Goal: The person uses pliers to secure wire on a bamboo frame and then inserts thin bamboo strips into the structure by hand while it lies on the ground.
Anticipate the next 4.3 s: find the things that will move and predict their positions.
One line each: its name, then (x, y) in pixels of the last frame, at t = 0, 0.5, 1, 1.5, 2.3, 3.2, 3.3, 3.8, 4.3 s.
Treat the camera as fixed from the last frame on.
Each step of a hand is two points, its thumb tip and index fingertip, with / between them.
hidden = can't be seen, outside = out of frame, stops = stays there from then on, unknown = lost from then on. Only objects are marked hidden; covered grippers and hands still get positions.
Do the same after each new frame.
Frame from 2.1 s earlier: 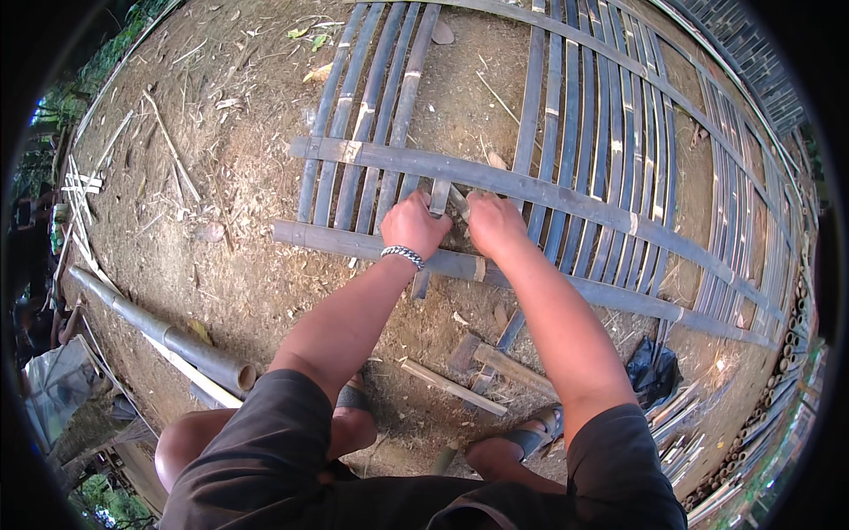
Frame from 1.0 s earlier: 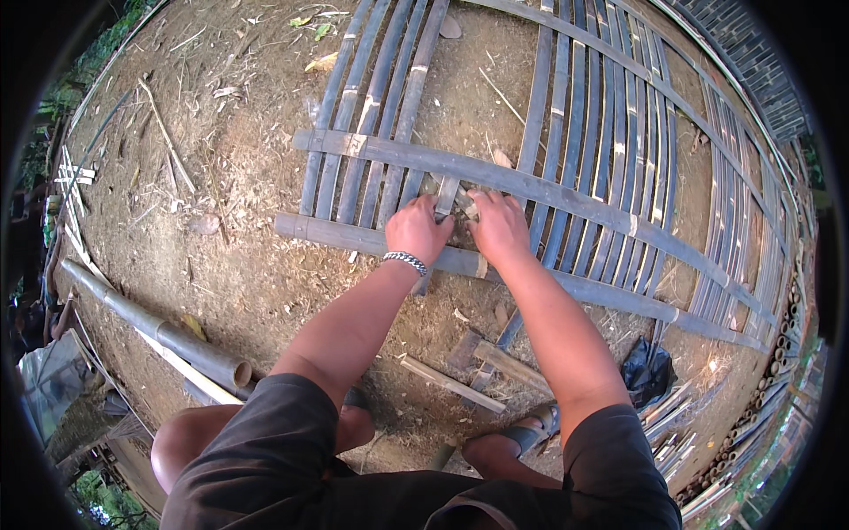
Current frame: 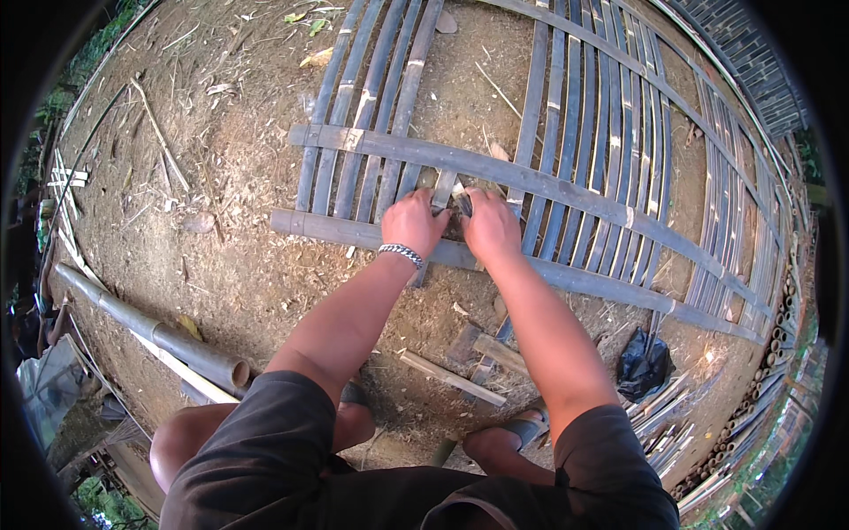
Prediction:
short bamboo strip: (462, 199) (464, 205) (464, 201) (472, 187) (472, 187) (465, 194) (467, 193) (470, 197) (475, 279)
left hand: (445, 215)/(427, 199) (446, 213)/(425, 200) (443, 212)/(424, 201) (444, 212)/(425, 202) (445, 210)/(426, 197) (446, 208)/(426, 195) (448, 208)/(428, 195) (447, 224)/(426, 204) (430, 273)/(398, 262)
right hand: (466, 221)/(472, 193) (490, 226)/(491, 213) (489, 215)/(481, 200) (498, 204)/(492, 190) (491, 207)/(490, 188) (483, 213)/(479, 192) (485, 214)/(481, 193) (485, 227)/(487, 198) (491, 273)/(491, 249)

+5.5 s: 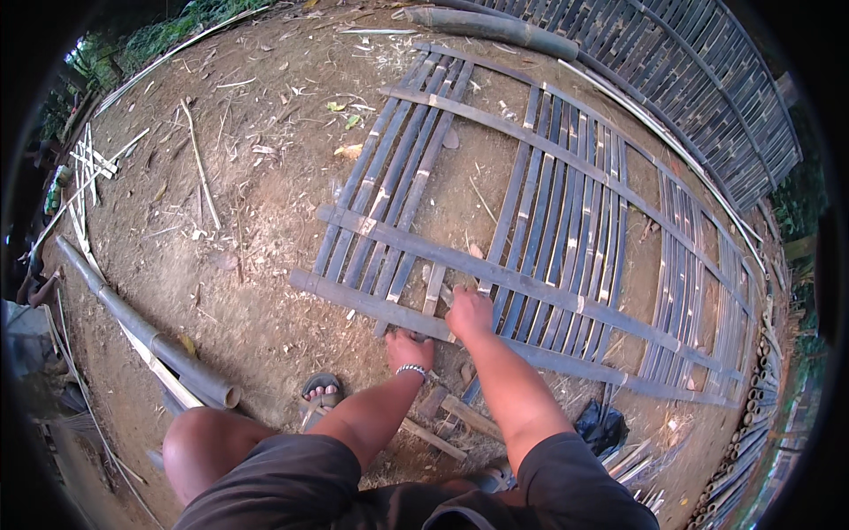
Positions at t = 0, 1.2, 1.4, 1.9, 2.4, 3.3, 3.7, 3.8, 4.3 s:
bamboo slat frame: (560, 232) (556, 271) (554, 277) (544, 281) (557, 283) (553, 250) (557, 241) (560, 238) (509, 223)
short pale bamboo slat: (432, 294) (434, 347) (434, 349) (430, 349) (437, 354) (429, 318) (428, 312) (431, 310) (351, 270)
left hand: (428, 341)/(412, 337) (414, 370)/(409, 394) (413, 369)/(408, 392) (408, 366)/(413, 384) (406, 369)/(406, 383) (398, 326)/(398, 340) (396, 325)/(399, 337) (398, 325)/(399, 336) (332, 283)/(336, 299)
right hand: (457, 311)/(461, 296) (463, 358)/(461, 353) (463, 360)/(461, 353) (455, 361)/(459, 344) (481, 444)/(485, 414) (461, 418)/(461, 391) (523, 389)/(544, 349) (538, 390)/(548, 352) (468, 365)/(477, 329)

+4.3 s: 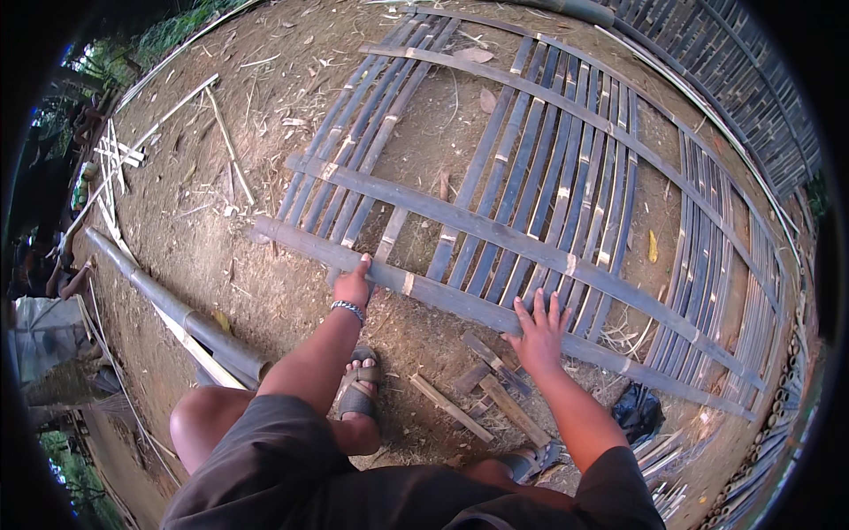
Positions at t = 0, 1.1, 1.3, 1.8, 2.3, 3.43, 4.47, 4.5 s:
bamboo slat frame: (550, 192) (552, 211) (560, 202) stops
black plastic bag: (637, 412) (637, 412) (637, 412) (637, 412) (637, 412) (637, 412) (595, 446) (590, 455)
short pale bamboo slat: (387, 241) (395, 268) (393, 268) (387, 267) (392, 268) stops
left hand: (369, 255)/(373, 271) (383, 290)/(382, 311) (386, 304)/(375, 305) (381, 315)/(366, 304) (384, 309)/(365, 302) (501, 320)/(517, 277) (577, 369)/(591, 358) (575, 369)/(590, 357)
right hand: (509, 340)/(519, 302) (516, 357)/(521, 326) (517, 356)/(520, 325) (493, 348)/(497, 318) (494, 350)/(498, 324) (593, 402)/(613, 375) (597, 448)/(606, 445) (592, 458)/(601, 456)

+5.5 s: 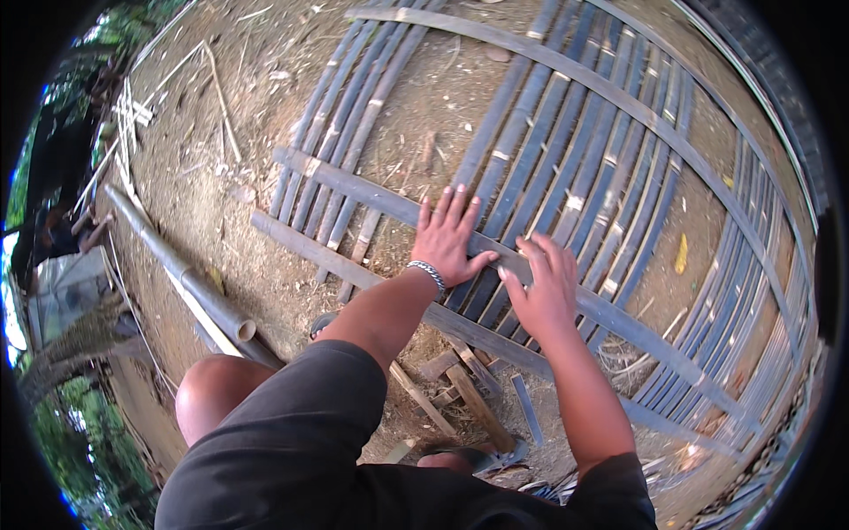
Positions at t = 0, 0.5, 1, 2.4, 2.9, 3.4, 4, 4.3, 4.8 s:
left hand: (489, 250)/(471, 196) (486, 248)/(474, 194) (380, 237)/(365, 222) (375, 225)/(373, 188) (374, 237)/(378, 197) (379, 237)/(379, 200) stops
right hand: (506, 277)/(521, 243) (495, 209)/(513, 183) (496, 207)/(514, 182) (500, 211)/(521, 185) (502, 218)/(522, 193) (384, 243)/(402, 235) (389, 236)/(400, 236) stops

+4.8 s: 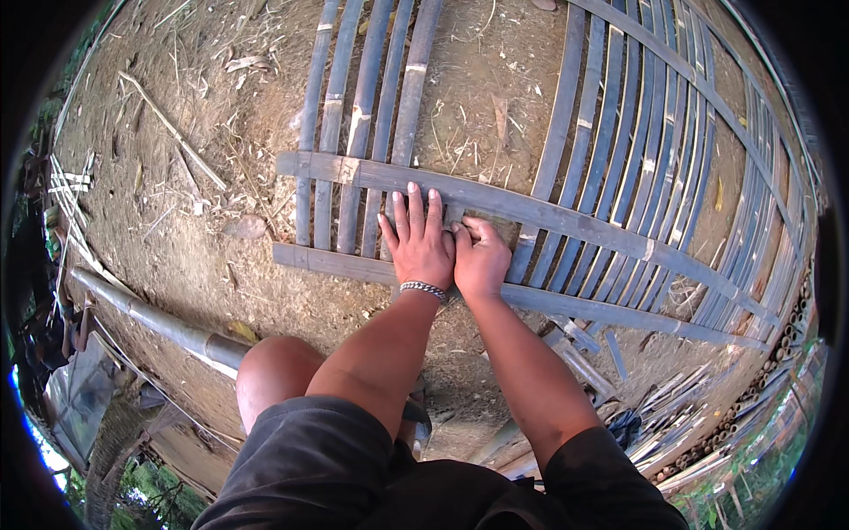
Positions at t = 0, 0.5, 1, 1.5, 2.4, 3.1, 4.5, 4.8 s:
wooden-handled hammer: (575, 360) (575, 360) (567, 357) (531, 283) (495, 223) (518, 216) (563, 254) (534, 220)
right hand: (457, 226)/(464, 223) (455, 296)/(465, 282) (581, 381)/(590, 363) (546, 322)/(552, 294) (525, 265)/(528, 235) (532, 261)/(539, 240) (521, 264)/(533, 238) (520, 260)/(533, 240)

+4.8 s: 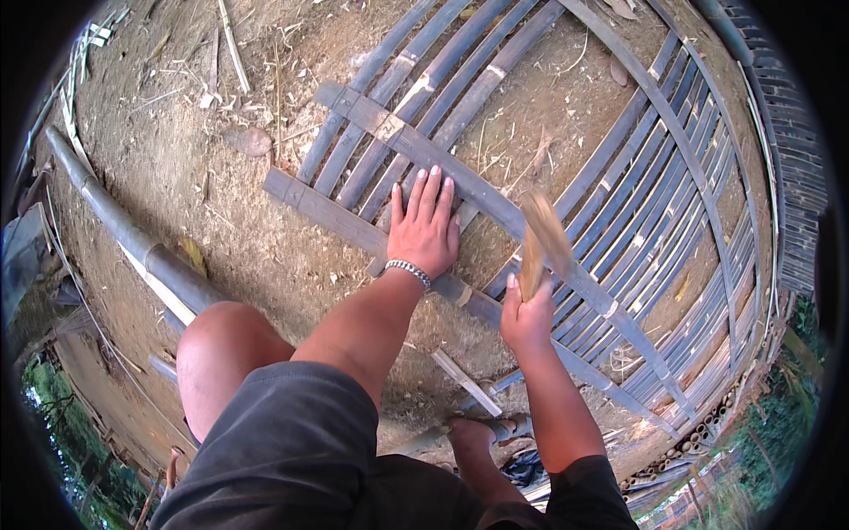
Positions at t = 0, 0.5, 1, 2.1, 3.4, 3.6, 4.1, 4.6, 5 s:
wooden-handled hammer: (537, 245) (576, 274) (606, 401) (582, 420) stops
short bamboo strip: (467, 383) (467, 383) (467, 383) (467, 383) (466, 368) (451, 364) (451, 284) (454, 271) (456, 252)
left hand: (452, 219)/(446, 179) (441, 218)/(436, 187) (458, 218)/(444, 194) (428, 269)/(418, 247) (433, 341)/(432, 327) (426, 326)/(422, 312) (409, 281)/(395, 274) (410, 271)/(393, 264) (408, 274)/(392, 264)
right hand: (506, 277)/(521, 263) (563, 318)/(576, 305) (583, 416)/(596, 415) (519, 370)/(530, 358) (480, 389)/(484, 375) (453, 390)/(459, 374) (415, 306)/(433, 302) (413, 300)/(441, 288) (418, 285)/(439, 278)

